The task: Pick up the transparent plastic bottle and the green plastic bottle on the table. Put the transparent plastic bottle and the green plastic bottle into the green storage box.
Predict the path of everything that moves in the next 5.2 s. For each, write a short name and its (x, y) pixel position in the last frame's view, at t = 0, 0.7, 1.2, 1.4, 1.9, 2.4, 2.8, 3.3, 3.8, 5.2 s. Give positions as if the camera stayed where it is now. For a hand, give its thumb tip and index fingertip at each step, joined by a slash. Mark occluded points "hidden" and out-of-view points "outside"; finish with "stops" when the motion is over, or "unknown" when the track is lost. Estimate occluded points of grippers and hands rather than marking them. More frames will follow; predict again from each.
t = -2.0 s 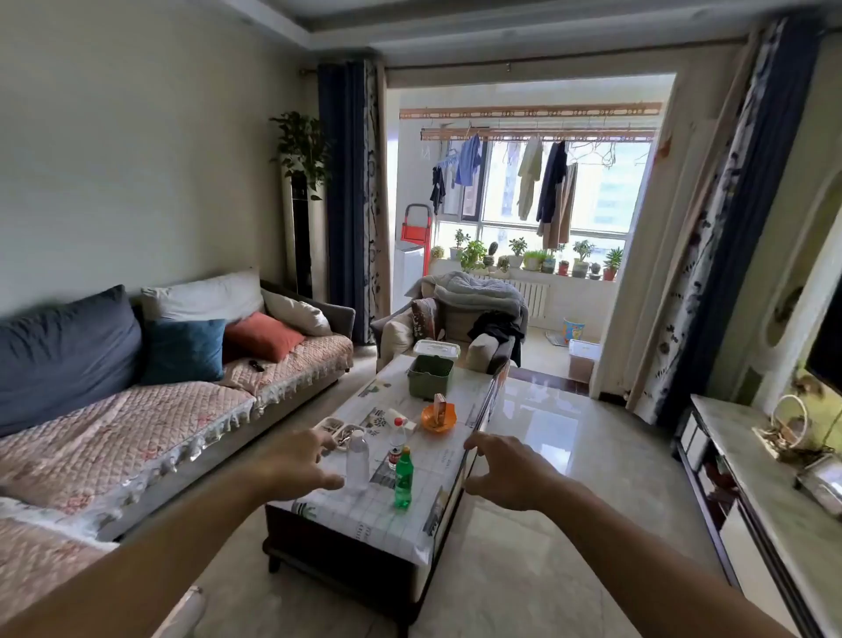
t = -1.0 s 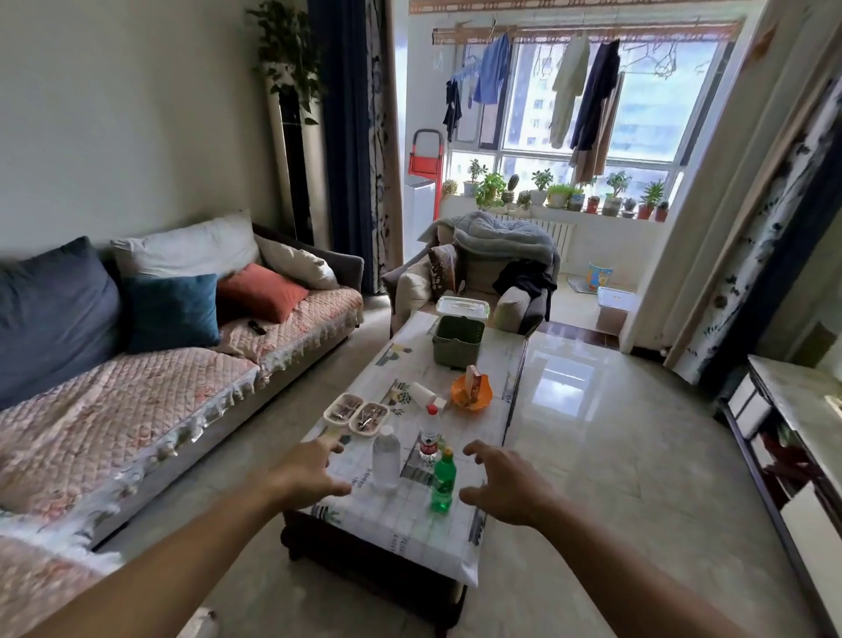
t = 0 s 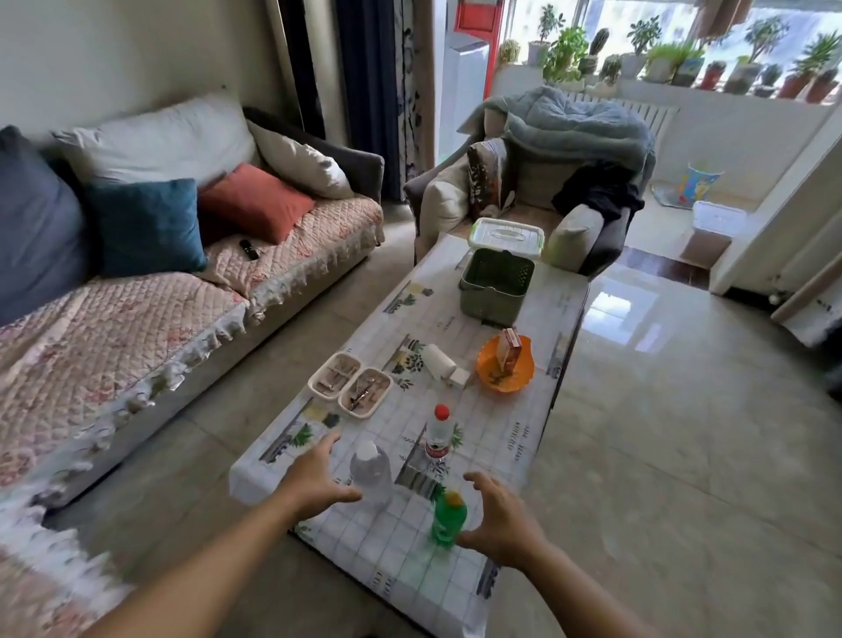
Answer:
transparent bottle with white cap: (371, 475) (370, 472) (369, 473) (376, 463) (425, 411) (540, 384) (558, 304) (545, 242) (553, 209) (491, 246)
green bottle with yellow cap: (449, 518) (448, 514) (461, 514) (470, 504) (543, 447) (679, 395) (671, 311) (633, 221) (611, 184) (499, 239)
left hand: (370, 496)/(340, 430) (382, 489)/(368, 447) (382, 488)/(370, 453) (387, 482)/(374, 443) (446, 427)/(427, 376) (601, 403)/(543, 344) (614, 307)/(551, 264) (589, 232)/(541, 213) (592, 195)/(542, 184) (510, 238)/(485, 237)
right hand: (445, 536)/(460, 471) (427, 522)/(445, 487) (440, 525)/(455, 495) (451, 515)/(464, 485) (531, 458)/(550, 416) (686, 403)/(694, 362) (676, 312)/(683, 281) (635, 222)/(637, 196) (619, 183)/(609, 168) (508, 242)/(495, 236)

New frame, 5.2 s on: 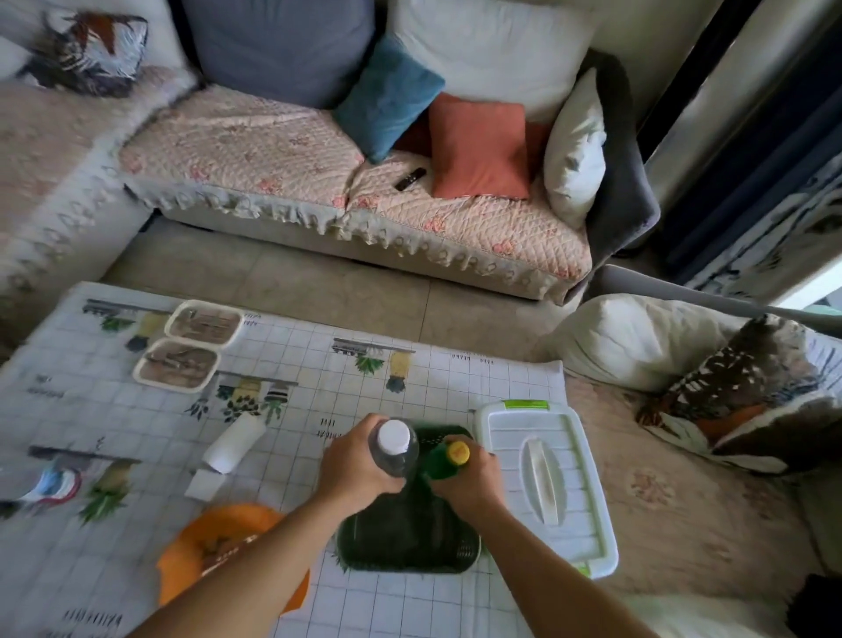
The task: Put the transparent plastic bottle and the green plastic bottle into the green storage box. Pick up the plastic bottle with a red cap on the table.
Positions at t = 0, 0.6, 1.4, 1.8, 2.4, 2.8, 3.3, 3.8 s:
clear bottle with red cap: (33, 481) (33, 481) (33, 481) (33, 481) (33, 481) (26, 475) (84, 477) (199, 477)
left hand: (414, 485)/(393, 426) (403, 488)/(391, 434) (338, 472)/(346, 453) (204, 489)/(171, 442) outside (16, 473)/outside (65, 474)/(28, 474) (194, 495)/(150, 484)
right hand: (429, 484)/(442, 449) (429, 472)/(441, 435) (473, 488)/(478, 453) (385, 426)/(390, 392) (164, 499)/(179, 447) (169, 502)/(186, 463) (280, 531)/(273, 516) (364, 553)/(385, 501)

